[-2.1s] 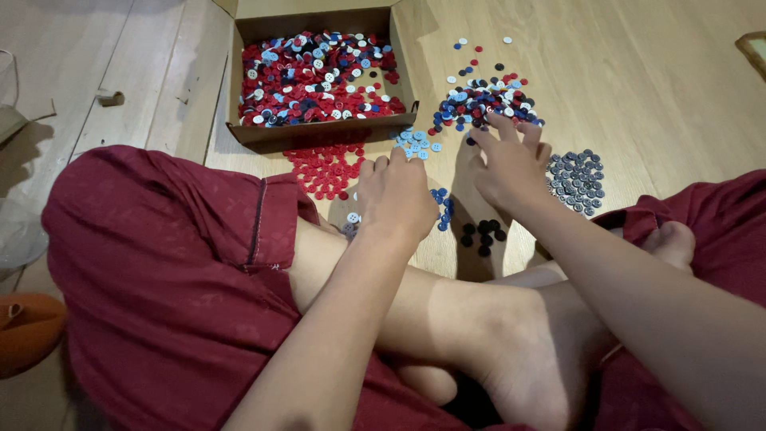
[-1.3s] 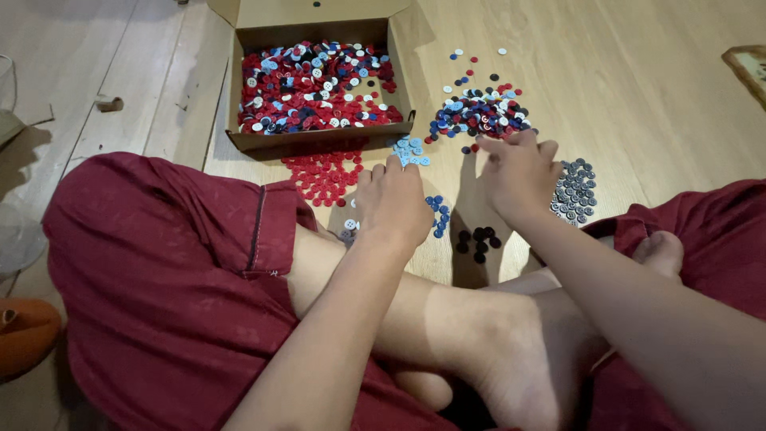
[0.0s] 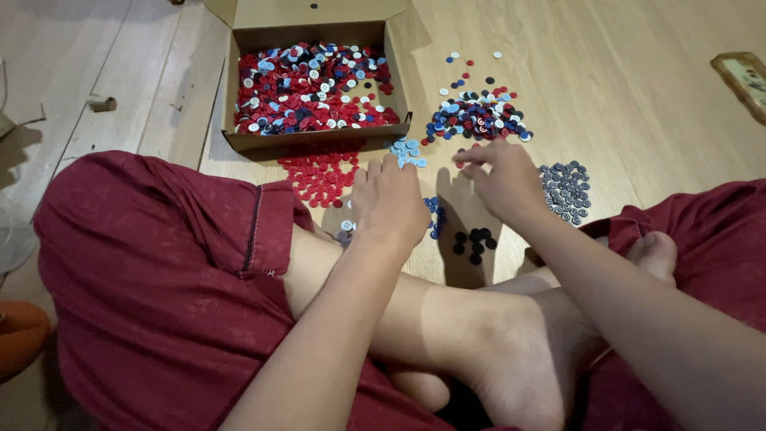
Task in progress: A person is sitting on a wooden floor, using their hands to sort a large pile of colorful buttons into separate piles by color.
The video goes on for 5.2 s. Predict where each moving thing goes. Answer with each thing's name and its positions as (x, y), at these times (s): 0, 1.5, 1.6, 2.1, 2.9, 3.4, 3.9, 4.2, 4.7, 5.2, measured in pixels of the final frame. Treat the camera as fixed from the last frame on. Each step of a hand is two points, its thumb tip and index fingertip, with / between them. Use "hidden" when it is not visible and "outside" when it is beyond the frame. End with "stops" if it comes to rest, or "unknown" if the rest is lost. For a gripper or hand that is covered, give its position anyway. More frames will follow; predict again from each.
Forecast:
left hand: (411, 198)/(407, 176) (388, 210)/(397, 173) (386, 214)/(401, 175) (388, 211)/(382, 195) (372, 178)/(370, 149) (383, 192)/(387, 152) (390, 217)/(398, 158) (428, 209)/(453, 170) (461, 256)/(476, 165) (477, 239)/(440, 150)
right hand: (471, 164)/(458, 157) (476, 171)/(448, 151) (492, 169)/(468, 151) (484, 173)/(468, 153) (468, 158)/(465, 133) (486, 175)/(472, 169) (501, 167)/(489, 152) (486, 168)/(478, 147) (518, 163)/(501, 152) (508, 180)/(545, 141)

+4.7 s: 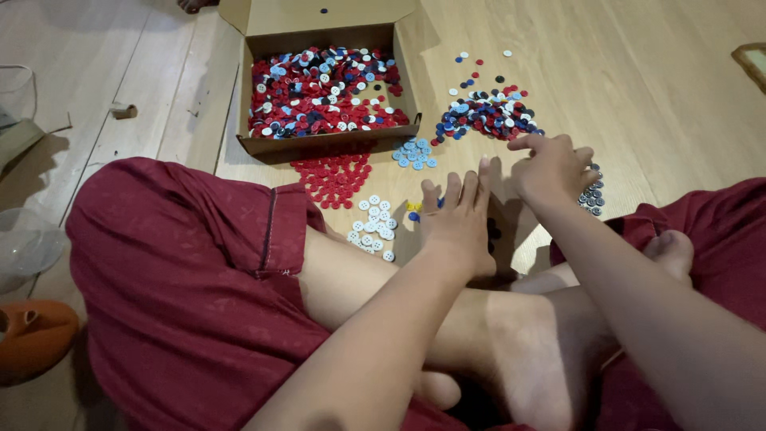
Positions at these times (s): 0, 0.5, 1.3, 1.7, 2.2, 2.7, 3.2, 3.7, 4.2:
red button: hidden hidden hidden hidden (490, 147) (490, 147) (488, 143) (449, 166) (433, 181)
left hand: (471, 256)/(484, 165) (486, 239)/(448, 152) (469, 221)/(442, 159) (465, 219)/(444, 165) (431, 205)/(405, 167) (437, 215)/(409, 172) (437, 215)/(411, 175) (433, 214)/(418, 173) (427, 235)/(417, 171)
right hand: (528, 162)/(511, 152) (518, 180)/(554, 141) (546, 168)/(577, 143) (524, 153)/(527, 145) (505, 174)/(494, 175) (520, 170)/(507, 144) (508, 175)/(482, 161) (470, 184)/(452, 183) (465, 196)/(432, 194)

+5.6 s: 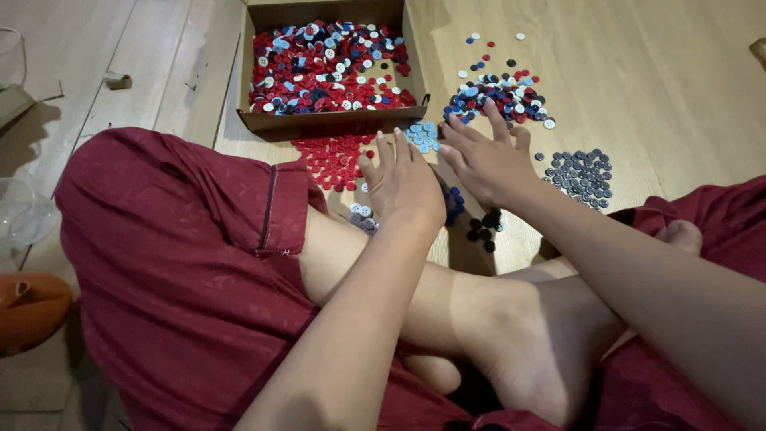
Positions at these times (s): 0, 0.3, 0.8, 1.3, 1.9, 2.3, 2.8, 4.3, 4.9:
red button: (442, 123) (442, 123) (442, 123) (475, 161) hidden hidden hidden hidden hidden
left hand: (407, 175)/(409, 142) (408, 175)/(407, 141) (418, 190)/(412, 143) (420, 194)/(415, 146) (436, 192)/(440, 169) (392, 190)/(389, 149) (420, 196)/(417, 146) (460, 164)/(457, 159) (440, 151)/(442, 151)
right hand: (442, 145)/(447, 127) (451, 152)/(452, 135) (519, 164)/(502, 154) (517, 167)/(487, 166) (501, 156)/(488, 134) (470, 159)/(474, 130) (454, 165)/(460, 111) (466, 151)/(459, 139) (467, 154)/(460, 135)

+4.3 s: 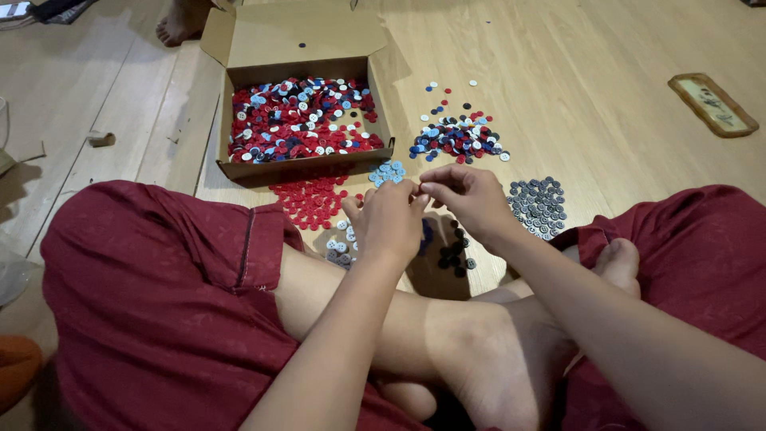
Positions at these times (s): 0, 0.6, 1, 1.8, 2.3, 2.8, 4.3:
left hand: (422, 199)/(420, 194) (403, 189)/(406, 188) (351, 191)/(344, 193) (400, 201)/(400, 191) (401, 224)/(400, 195) (402, 216)/(417, 187) (349, 235)/(340, 198)
right hand: (426, 187)/(420, 177) (427, 189)/(420, 173) (460, 192)/(463, 167) (455, 189)/(445, 190) (476, 197)/(463, 169) (451, 206)/(429, 171) (482, 173)/(493, 159)

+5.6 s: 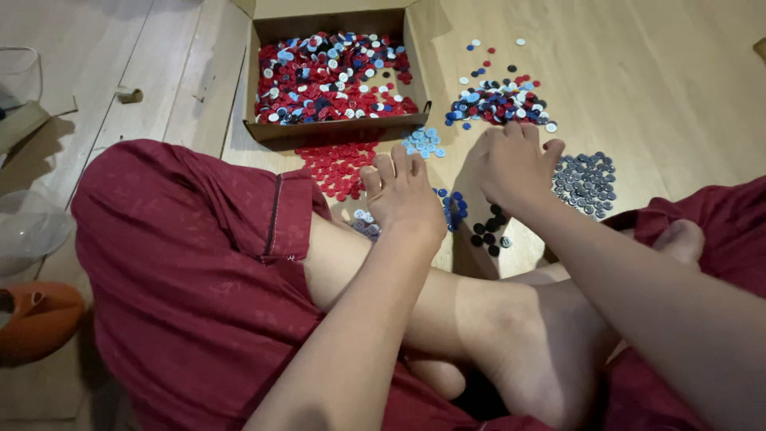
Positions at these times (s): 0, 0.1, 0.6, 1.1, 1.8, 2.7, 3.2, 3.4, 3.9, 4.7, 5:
white button: hidden hidden hidden hidden hidden (520, 149) (519, 152) (517, 155) (484, 162) (477, 162) (453, 165)
white button: hidden hidden hidden hidden hidden hidden hidden hidden hidden (464, 169) (445, 171)
left hand: (414, 199)/(412, 162) (413, 198)/(414, 166) (424, 197)/(415, 162) (434, 207)/(419, 166) (441, 207)/(425, 162) (424, 193)/(403, 164) (428, 193)/(407, 167) (425, 192)/(408, 165) (441, 194)/(434, 163) (401, 176)/(399, 148) (381, 170)/(380, 142)
right hand: (490, 156)/(494, 148) (494, 164)/(495, 164) (518, 168)/(547, 146) (499, 158)/(508, 138) (533, 149)/(546, 128) (531, 150)/(544, 136) (521, 172)/(523, 148) (517, 168)/(516, 155) (496, 160)/(482, 169) (511, 169)/(489, 156) (484, 190)/(451, 176)

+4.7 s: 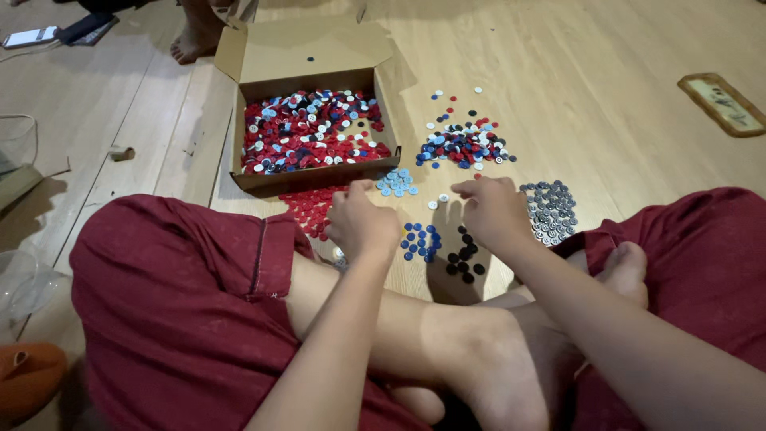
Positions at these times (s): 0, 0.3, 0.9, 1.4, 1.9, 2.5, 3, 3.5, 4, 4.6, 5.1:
white button: (444, 198) (421, 202) hidden hidden hidden hidden hidden hidden hidden hidden hidden
white button: (433, 205) (415, 208) hidden hidden hidden hidden hidden hidden hidden hidden hidden
left hand: (375, 215)/(372, 190) (356, 210)/(354, 185) (380, 222)/(387, 203) (380, 232)/(373, 214) (380, 228)/(352, 204) (372, 223)/(328, 202) (372, 226)/(334, 199) (391, 234)/(351, 197) (376, 232)/(368, 201) (364, 232)/(359, 186) (370, 238)/(362, 186)
right hand: (474, 202)/(454, 192) (450, 222)/(421, 211) (490, 209)/(488, 169) (466, 199)/(478, 177) (413, 219)/(412, 203) (404, 227)/(379, 197) (391, 245)/(371, 226) (429, 234)/(401, 244) (471, 199)/(464, 168) (461, 192)/(454, 164) (470, 193)/(467, 158)

